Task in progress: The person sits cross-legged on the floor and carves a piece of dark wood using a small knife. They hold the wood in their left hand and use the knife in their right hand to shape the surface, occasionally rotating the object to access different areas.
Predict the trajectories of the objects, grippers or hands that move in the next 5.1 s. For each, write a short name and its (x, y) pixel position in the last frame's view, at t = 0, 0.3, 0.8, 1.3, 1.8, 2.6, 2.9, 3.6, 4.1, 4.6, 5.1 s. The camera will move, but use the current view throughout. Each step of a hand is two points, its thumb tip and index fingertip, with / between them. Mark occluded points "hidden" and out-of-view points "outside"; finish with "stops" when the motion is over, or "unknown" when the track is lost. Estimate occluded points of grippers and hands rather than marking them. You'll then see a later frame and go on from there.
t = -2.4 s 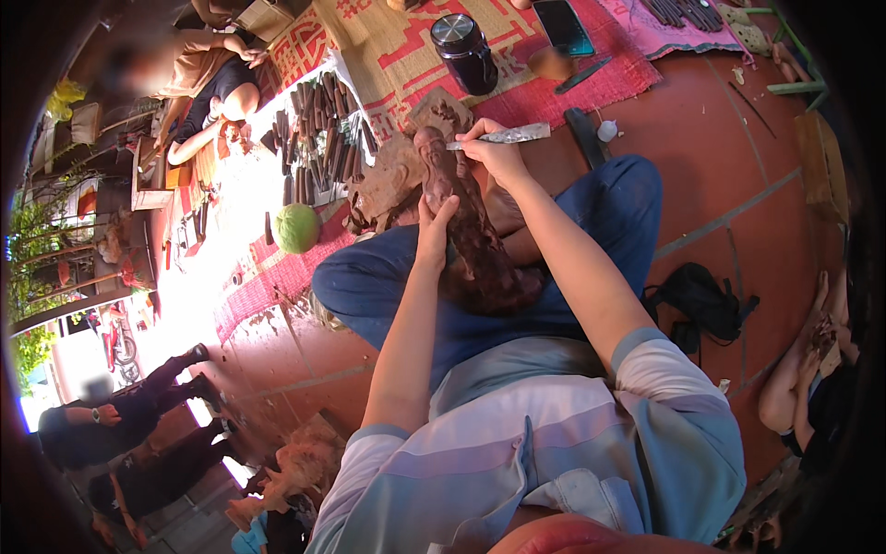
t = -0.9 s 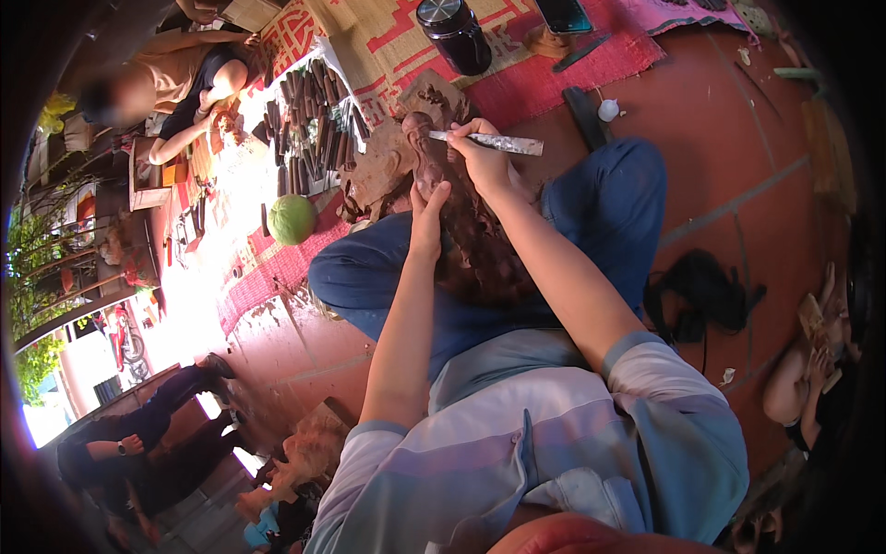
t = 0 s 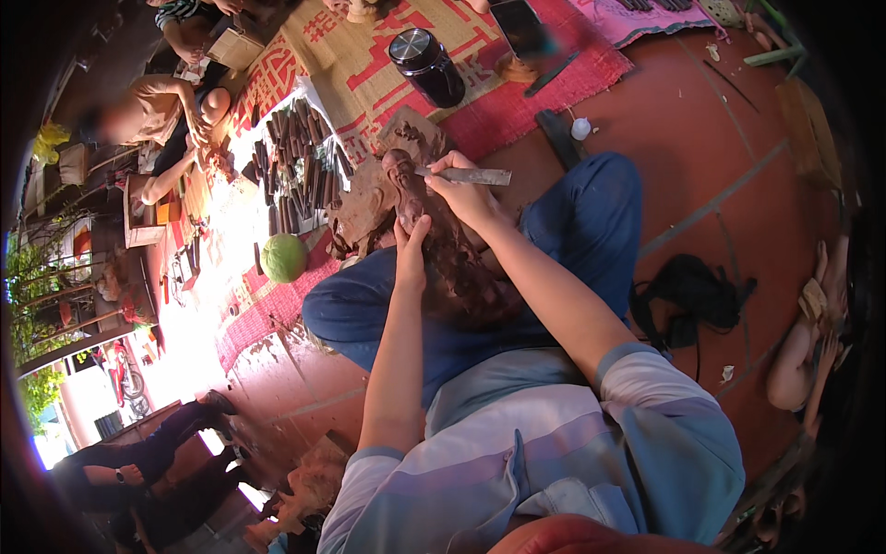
flat metal carving knife: (464, 176) (474, 196) (460, 188) (462, 191) (462, 193) (467, 203) (472, 181) (465, 188) (466, 188) (453, 195) (456, 200)
left hand: (425, 218)/(406, 212) (427, 217)/(402, 210) (427, 215)/(402, 205) (426, 216)/(401, 209) (423, 216)/(402, 208) (440, 207)/(413, 194) (440, 205)/(411, 194) (439, 205)/(409, 195) (437, 209)/(410, 197) (425, 214)/(401, 206) (425, 214)/(400, 207)
right hand: (428, 179)/(438, 173) (442, 194)/(451, 185) (434, 181)/(440, 181) (434, 183)/(443, 183) (435, 187)/(442, 185) (449, 197)/(445, 189) (447, 180)/(450, 178) (444, 184)/(448, 185) (444, 186)/(449, 186) (431, 191)/(438, 189) (433, 194)/(440, 193)

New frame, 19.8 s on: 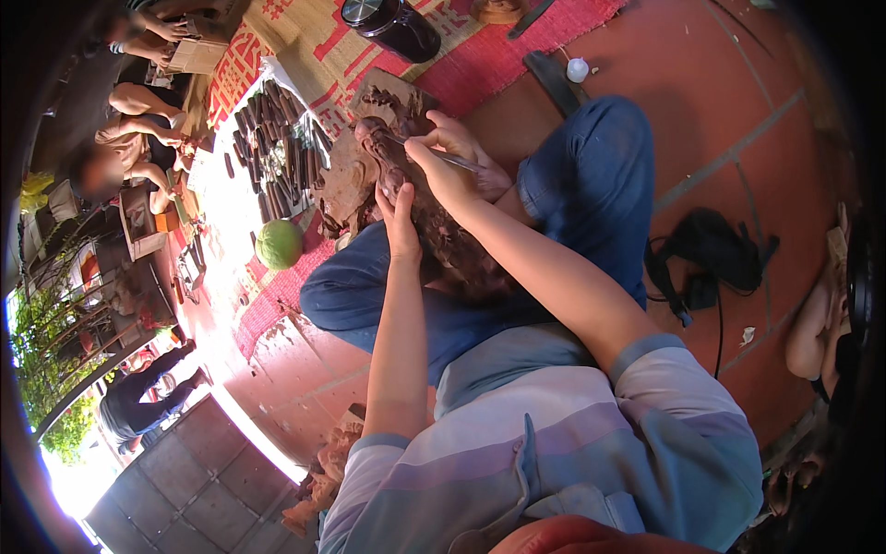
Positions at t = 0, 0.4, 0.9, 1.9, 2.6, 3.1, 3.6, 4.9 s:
flat metal carving knife: (433, 152) (447, 168) (442, 157) (444, 158) (456, 168) (452, 175) (435, 165) (430, 162)
right hand: (410, 143)/(412, 150) (415, 158)/(420, 162) (411, 154)/(415, 158) (414, 152)/(419, 157) (428, 159)/(433, 163) (419, 156)/(424, 160) (409, 163)/(415, 161) (408, 167)/(413, 163)

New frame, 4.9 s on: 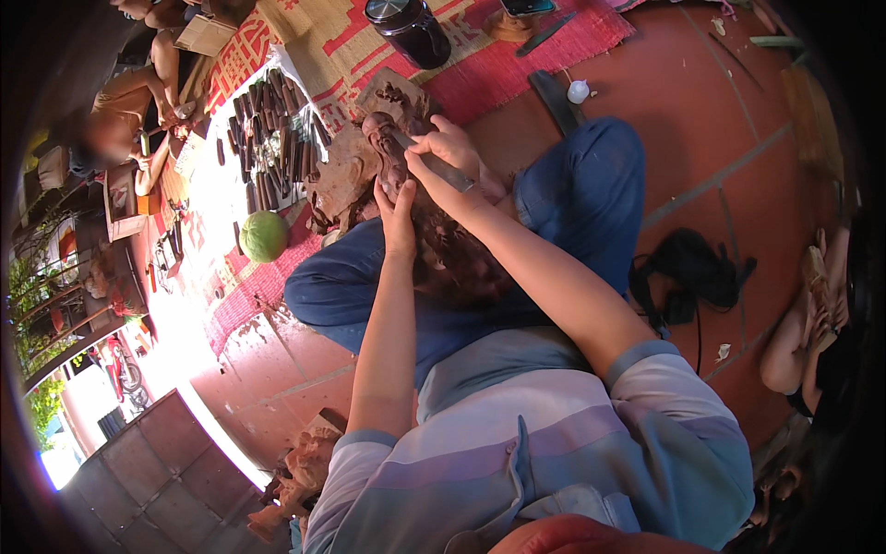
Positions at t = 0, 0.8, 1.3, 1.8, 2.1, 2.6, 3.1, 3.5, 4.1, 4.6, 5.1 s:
flat metal carving knife: (433, 162) (434, 168) (447, 166) (472, 159) (522, 166) (576, 179) (577, 186) (506, 140) (449, 88) (436, 96) (453, 89)
left hand: (408, 183)/(385, 176) (407, 183)/(384, 174) (408, 183)/(383, 175) (402, 179)/(387, 169) (406, 146)/(384, 147) (457, 237)/(423, 224) (430, 207)/(385, 189) (411, 179)/(389, 169) (389, 192)/(385, 178) stops
right hand: (411, 165)/(416, 161) (412, 167)/(416, 162) (423, 154)/(428, 155) (445, 148)/(448, 154) (494, 151)/(494, 148) (566, 172)/(552, 162) (553, 179)/(541, 172) (469, 146)/(467, 141) (420, 123)/(419, 115) (413, 128)/(413, 122) (422, 118)/(423, 110)

